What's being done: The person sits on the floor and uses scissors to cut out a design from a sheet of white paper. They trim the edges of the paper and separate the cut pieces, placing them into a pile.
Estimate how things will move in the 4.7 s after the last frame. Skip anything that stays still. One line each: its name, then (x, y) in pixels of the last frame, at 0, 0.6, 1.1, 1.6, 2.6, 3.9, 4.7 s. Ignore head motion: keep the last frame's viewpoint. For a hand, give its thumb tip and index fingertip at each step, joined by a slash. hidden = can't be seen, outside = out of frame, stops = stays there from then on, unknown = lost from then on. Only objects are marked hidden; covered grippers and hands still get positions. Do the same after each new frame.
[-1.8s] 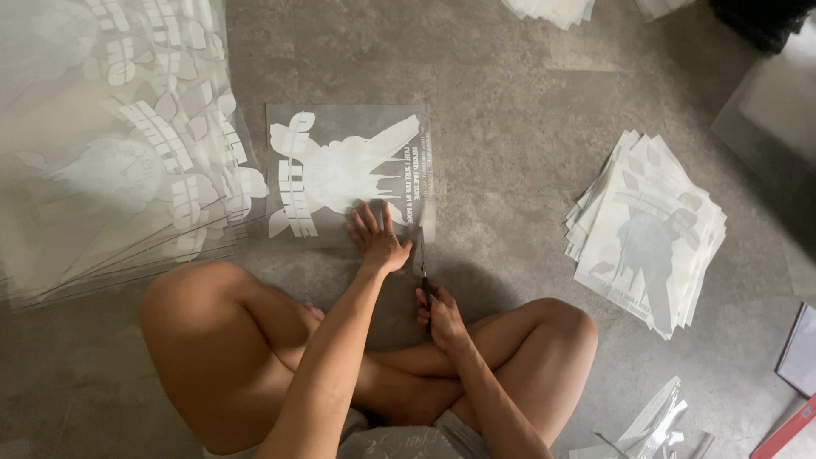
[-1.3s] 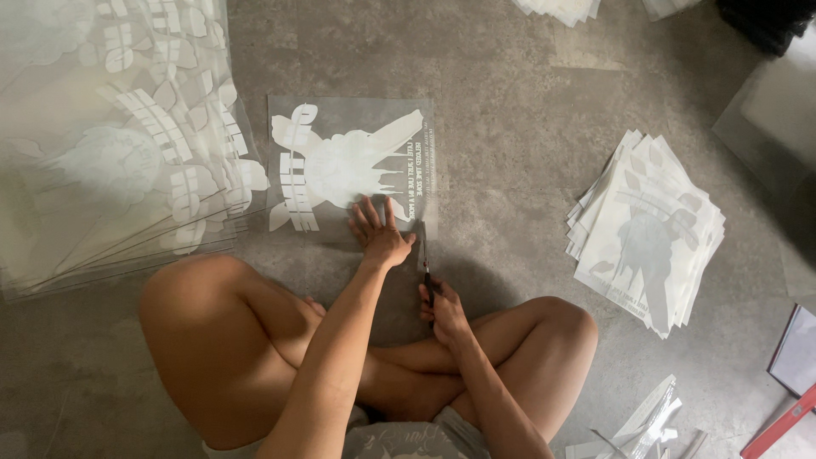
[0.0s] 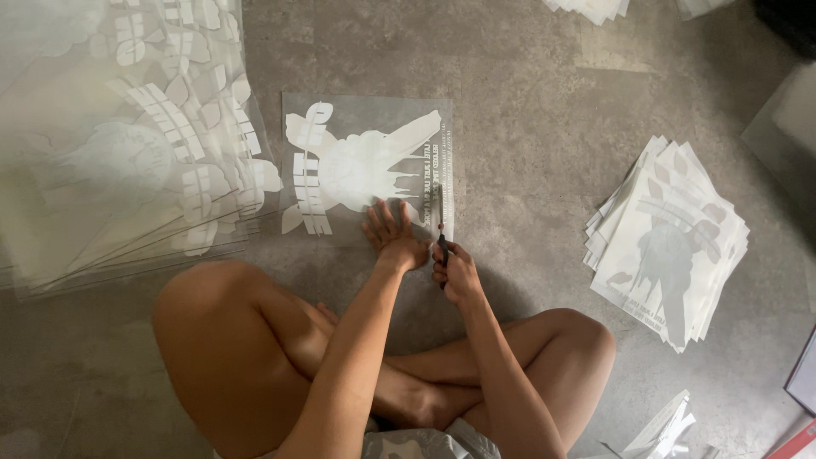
black-handled scissors: (441, 235) (446, 203) (445, 184) (443, 172) (444, 144) (673, 279) (693, 381)
clear sheet with one white design: (365, 167) (367, 165) (366, 169) (366, 168) (365, 164) (370, 171) (420, 171)
thin clear film strip: hidden hidden hidden hidden (449, 170) (565, 230) hidden
left hand: (432, 242)/(401, 206) (429, 239)/(400, 204) (430, 240)/(400, 204) (429, 241)/(400, 205) (429, 242)/(400, 205) (421, 248)/(403, 210) (438, 202)/(441, 182)
right hand: (434, 247)/(436, 245) (440, 216)/(443, 214) (437, 196)/(440, 195) (434, 182)/(438, 182) (437, 152)/(442, 158) (658, 297)/(683, 286) (649, 374)/(679, 374)

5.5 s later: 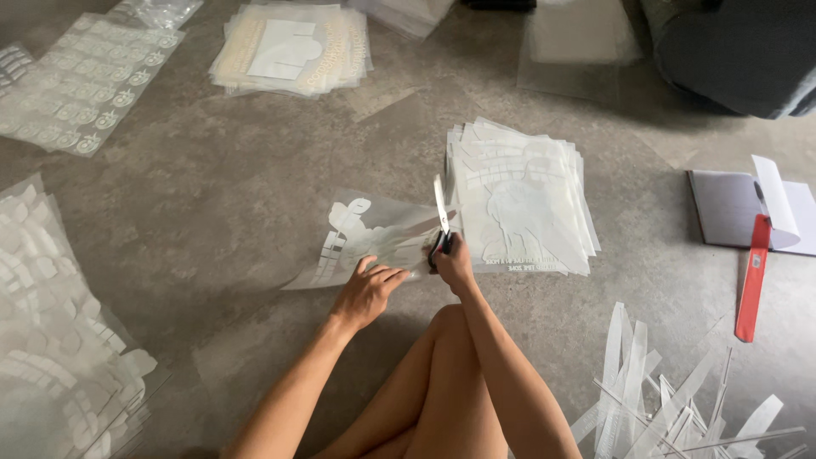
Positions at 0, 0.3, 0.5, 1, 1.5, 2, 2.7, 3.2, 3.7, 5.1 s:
black-handled scissors: (444, 229) (514, 207) (568, 218) (566, 263) (548, 264) (522, 245) (263, 298) (103, 377) (95, 377) (395, 298)
clear sheet with one white design: (379, 242) (439, 207) (503, 196) (536, 214) (534, 210) (525, 204) stops
clear film with white ON TIME print: (25, 357) (25, 357) (25, 357) (25, 357) (25, 357) (25, 357) (25, 357) outside outside (269, 294)
left hand: (387, 284)/(407, 274) (432, 249)/(456, 240) (473, 240)/(496, 236) (401, 285)/(405, 268) (268, 297)/(269, 281) (116, 392)/(111, 380) outside outside (48, 452)/(52, 446) (313, 359)/(274, 333)
right hand: (429, 250)/(438, 246) (484, 218)/(499, 211) (539, 214)/(556, 214) (538, 268)/(548, 270) (533, 275)/(553, 276) (512, 263)/(532, 260) (270, 324)/(275, 296) (109, 411)/(134, 379) (89, 410)/(117, 387) (391, 322)/(399, 315)

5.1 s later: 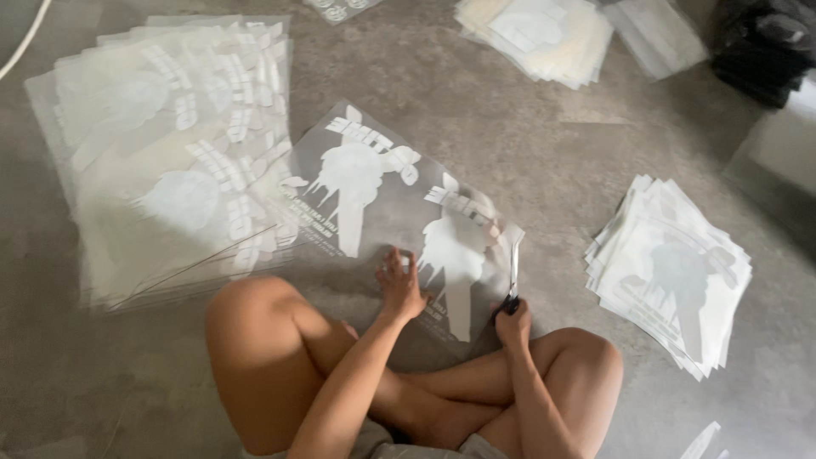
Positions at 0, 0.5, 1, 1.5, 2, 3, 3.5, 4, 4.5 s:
black-handled scissors: (513, 291) (493, 288) (504, 306) (492, 297) (481, 303) stops
clear film with white ON TIME print: (398, 219) (331, 207) (327, 203) (367, 181) (370, 182) (364, 190) stops
left hand: (430, 296)/(410, 256) (447, 297)/(432, 262) (445, 259)/(428, 233) (467, 243)/(455, 231) (475, 251)/(456, 238) (479, 272)/(450, 234) (482, 272)/(451, 234) (480, 276)/(450, 235) (478, 280)/(450, 235)
right hand: (498, 308)/(506, 306) (480, 299)/(493, 293) (491, 311)/(493, 318) (486, 302)/(483, 300) (478, 303)/(472, 315) (476, 318)/(474, 315) stops

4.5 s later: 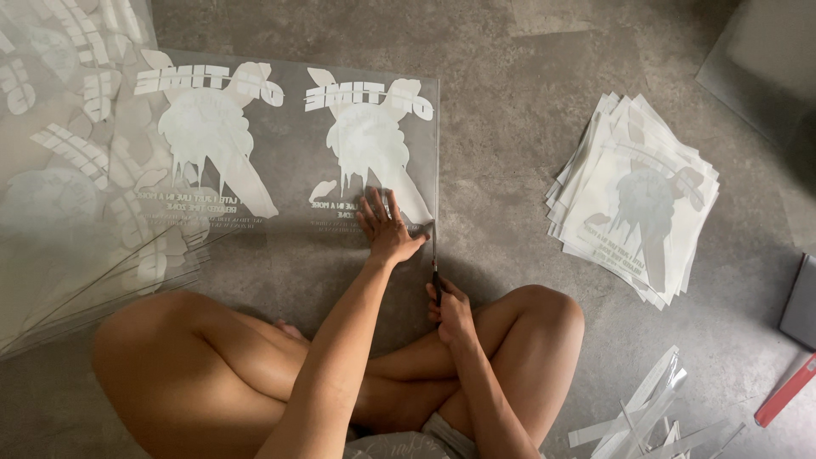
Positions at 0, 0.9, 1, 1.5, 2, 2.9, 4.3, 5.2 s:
black-handled scissors: (435, 272) (436, 268) (436, 266) (437, 247) (438, 210) (438, 165) (446, 101) (649, 232)
clear film with white ON TIME print: (287, 147) (287, 145) (287, 145) (289, 145) (289, 143) (291, 142) (298, 139) (321, 143)
long thin clear film strip: hidden hidden hidden hidden hidden hidden (445, 170) (615, 320)
left hand: (427, 240)/(389, 193) (427, 239)/(390, 192) (427, 240)/(390, 192) (425, 240)/(391, 193) (429, 237)/(390, 192) (429, 238)/(391, 191) (430, 237)/(393, 190) (436, 234)/(416, 199)
right hand: (427, 284)/(431, 275) (428, 281)/(433, 271) (428, 279)/(435, 269) (431, 261)/(436, 253) (431, 224)/(437, 219) (430, 175)/(433, 172) (441, 113)/(440, 117) (643, 254)/(658, 235)

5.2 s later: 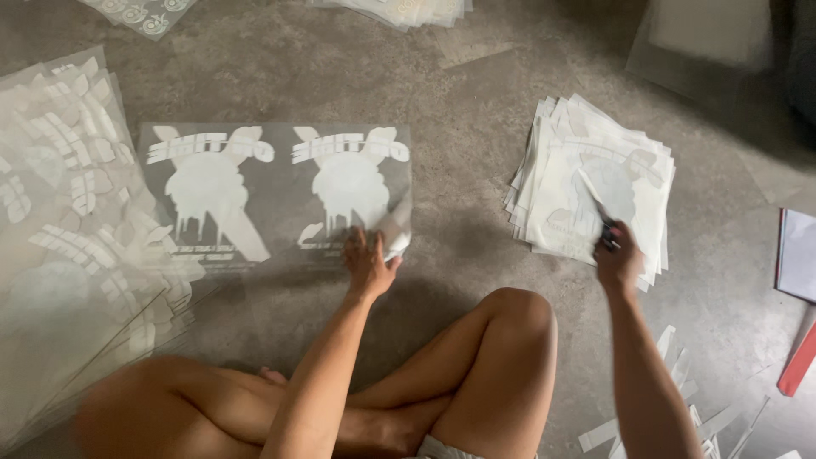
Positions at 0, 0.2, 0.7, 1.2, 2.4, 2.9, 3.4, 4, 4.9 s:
black-handled scissors: (603, 219) (688, 298) (558, 274) (383, 309) (373, 292) (367, 261) (354, 218) (342, 159) (442, 224)
clear film with white ON TIME print: (277, 198) (331, 194) (357, 196) (345, 193) (336, 191) (336, 193) (336, 195) (338, 192) (244, 199)
long thin clear film strip: (596, 312) (641, 338) (637, 324) stops
left hand: (401, 261)/(377, 232) (424, 245)/(403, 218) (369, 257)/(340, 231) (356, 256)/(332, 234) (356, 259)/(319, 236) (358, 258)/(321, 235) (357, 259)/(321, 234) (360, 260)/(323, 235) (329, 252)/(296, 231)
right hand: (603, 242)/(613, 221) (684, 304)/(687, 308) (558, 273)/(551, 275) (380, 315)/(385, 324) (368, 306)/(372, 300) (361, 273)/(366, 270) (349, 229)/(352, 230) (339, 170)/(340, 171) (434, 248)/(452, 230)

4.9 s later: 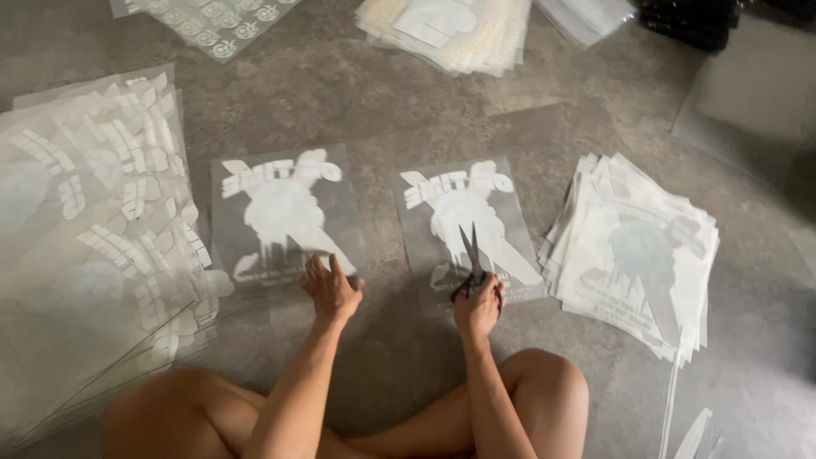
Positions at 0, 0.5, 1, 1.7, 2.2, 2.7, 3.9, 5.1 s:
black-handled scissors: (476, 268) (462, 262) (467, 273) (420, 341) (416, 335) (416, 342) (415, 325) (416, 274)
clear film piece with white ON TIME print: (469, 232) (449, 222) (393, 218) (338, 240) stops
left hand: (361, 282)/(332, 257) (426, 254)/(408, 261) (385, 255)/(382, 255) (376, 287)/(370, 286) (392, 289)/(368, 279) (407, 298)/(361, 274) stops
right hand: (464, 291)/(485, 275) (454, 284)/(472, 265) (456, 296)/(462, 280) (421, 346)/(417, 356) (414, 350)/(411, 347) (410, 355)/(417, 342) (409, 338)/(414, 326) (415, 289)/(413, 279)

